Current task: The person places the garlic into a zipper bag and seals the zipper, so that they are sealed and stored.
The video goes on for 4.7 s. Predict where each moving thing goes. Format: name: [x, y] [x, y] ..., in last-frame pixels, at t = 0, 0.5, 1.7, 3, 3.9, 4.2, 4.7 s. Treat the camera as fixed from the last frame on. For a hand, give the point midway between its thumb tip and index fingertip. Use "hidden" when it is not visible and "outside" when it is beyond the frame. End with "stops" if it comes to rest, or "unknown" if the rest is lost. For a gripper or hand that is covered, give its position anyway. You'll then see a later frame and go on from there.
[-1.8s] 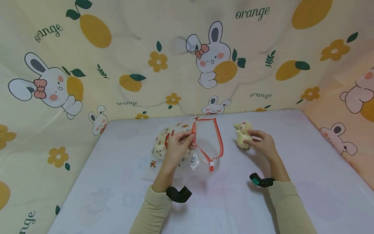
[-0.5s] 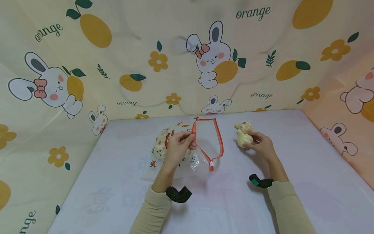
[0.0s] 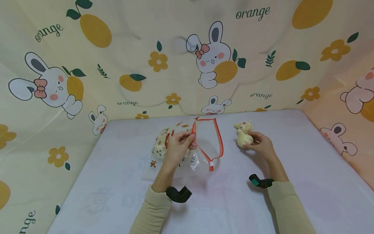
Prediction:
cream garlic bulb: [244, 140] [244, 140] [242, 134] [236, 133] [233, 133] [231, 133] [227, 135]
right hand: [249, 139] [249, 139] [246, 135] [241, 133] [237, 133] [235, 134] [232, 135]

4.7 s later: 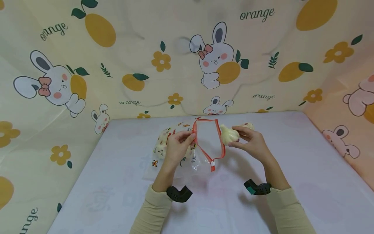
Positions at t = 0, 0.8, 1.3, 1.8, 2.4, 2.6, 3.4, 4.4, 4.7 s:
cream garlic bulb: [230, 136] [223, 140] [219, 143] [215, 146] [206, 149] stops
right hand: [234, 136] [227, 140] [223, 143] [219, 146] [219, 145] [222, 143] [227, 139] [243, 132] [248, 128]

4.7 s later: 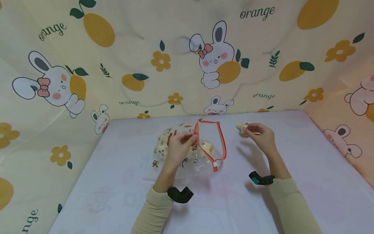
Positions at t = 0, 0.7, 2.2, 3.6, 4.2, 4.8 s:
right hand: [248, 128] [256, 124] [253, 124] [252, 127] stops

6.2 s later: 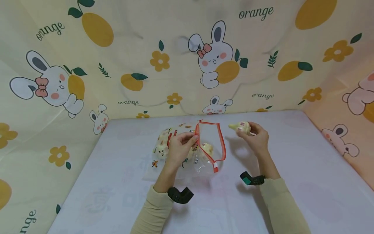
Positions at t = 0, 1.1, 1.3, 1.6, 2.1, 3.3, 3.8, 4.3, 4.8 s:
garlic bulb with purple marks: [243, 128] [242, 123] [241, 123] [241, 122] [238, 123] [233, 126] [227, 128] [223, 129] [220, 133]
right hand: [245, 126] [246, 123] [245, 123] [245, 122] [243, 123] [237, 126] [233, 129] [229, 131] [225, 134]

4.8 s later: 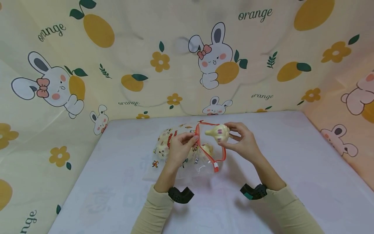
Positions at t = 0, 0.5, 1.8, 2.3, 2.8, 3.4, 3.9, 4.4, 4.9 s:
clear printed zipper bag with red zipper: [188, 150] [188, 150] [188, 151] [188, 150] [189, 150] [189, 151] [189, 153] [189, 156] [190, 157]
garlic bulb with purple marks: [220, 133] [217, 135] [206, 141] hidden hidden hidden hidden hidden hidden
left hand: [202, 137] [202, 136] [202, 136] [203, 137] [206, 137] [211, 139] [216, 142] [221, 147] [223, 152]
right hand: [225, 134] [222, 136] [216, 140] [219, 143] [222, 145] [226, 154] [229, 164] [230, 175] [229, 183]

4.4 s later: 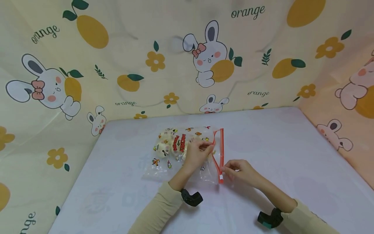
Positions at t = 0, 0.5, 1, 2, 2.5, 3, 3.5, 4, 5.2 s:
left hand: [217, 145] [219, 150] [215, 159] [223, 199] [228, 202] [227, 192] stops
right hand: [227, 172] [226, 180] [226, 185] [225, 188] stops

